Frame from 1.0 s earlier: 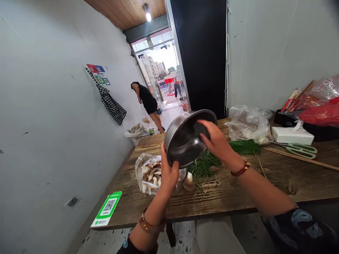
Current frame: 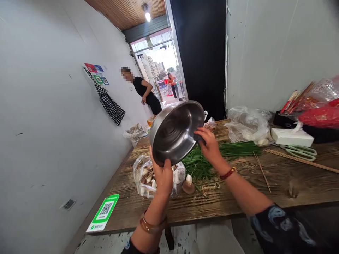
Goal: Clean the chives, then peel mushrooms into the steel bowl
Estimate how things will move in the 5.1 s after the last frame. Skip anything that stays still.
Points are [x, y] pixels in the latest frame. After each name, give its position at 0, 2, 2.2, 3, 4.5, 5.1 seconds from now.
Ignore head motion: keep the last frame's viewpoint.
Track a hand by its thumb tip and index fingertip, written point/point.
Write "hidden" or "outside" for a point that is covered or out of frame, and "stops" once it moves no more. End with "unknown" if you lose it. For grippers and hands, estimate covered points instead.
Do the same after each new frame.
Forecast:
steel bowl: [177, 133] [167, 145] [167, 145] [167, 145] [167, 145] [170, 145]
dark grey cloth: [199, 138] [188, 175] [175, 180] [135, 167] stops
plastic bag of mushrooms: [153, 178] [153, 178] [153, 178] [159, 177] [150, 182] [152, 172]
brown-capped mushroom: [188, 184] [188, 184] [188, 184] [188, 184] [181, 154] [195, 137]
left hand: [167, 158]/[155, 147] [185, 188]/[176, 159] [172, 189]/[171, 166] [150, 165]/[149, 157] [175, 181]/[173, 169] [158, 149]/[150, 147]
right hand: [201, 141]/[194, 134] [186, 170]/[183, 157] [176, 191]/[170, 170] [205, 182]/[202, 180] [182, 157]/[185, 148] [194, 141]/[198, 137]

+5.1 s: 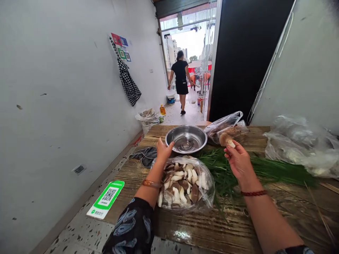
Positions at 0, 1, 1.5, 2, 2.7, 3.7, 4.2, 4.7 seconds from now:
brown-capped mushroom: [227, 140] [226, 145] [211, 151] [215, 148] [243, 140] [234, 141] stops
pile of green chives: [225, 171] [225, 171] [225, 171] [225, 171] [225, 171] [244, 174] [259, 177] [259, 177]
left hand: [173, 143]/[163, 138] [170, 148]/[167, 140] [170, 145]/[166, 143] [205, 176]/[209, 163] [203, 172]/[200, 158] unknown
right hand: [225, 146]/[229, 141] [231, 145]/[227, 144] [217, 149]/[214, 146] [220, 147]/[217, 146] [249, 140]/[244, 140] [240, 141]/[233, 139] stops

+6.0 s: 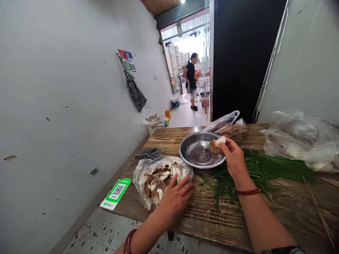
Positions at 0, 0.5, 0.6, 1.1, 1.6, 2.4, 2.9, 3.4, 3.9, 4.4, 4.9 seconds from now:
steel bowl: [202, 150] [200, 147] [200, 147] [202, 159] stops
plastic bag of mushrooms: [160, 181] [153, 171] [153, 170] stops
brown-capped mushroom: [217, 145] [206, 150] [201, 151] [213, 160] [210, 157] [201, 153] stops
left hand: [192, 200]/[196, 192] [182, 175]/[187, 172] [183, 174]/[187, 172] [180, 166]/[182, 166] [189, 157]/[189, 161] [204, 156]/[204, 152] [202, 156]/[203, 152] [202, 155]/[203, 153] stops
right hand: [220, 143]/[221, 138] [205, 153]/[203, 147] [202, 155]/[199, 149] [212, 159]/[212, 160] [208, 156]/[207, 153] [204, 154]/[201, 149] [203, 155]/[203, 151] [202, 155]/[201, 151] [202, 156]/[201, 154] stops

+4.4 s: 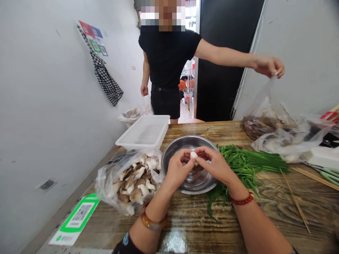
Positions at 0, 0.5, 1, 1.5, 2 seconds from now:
left hand: [195, 158]/[194, 155] [195, 160]/[196, 158] [194, 161]/[195, 158] [193, 163]/[194, 163] [195, 161]/[197, 161]
right hand: [194, 157]/[193, 155] [194, 158]/[193, 157] [194, 159]/[192, 157] [195, 161]/[194, 162] [198, 160]/[196, 160]

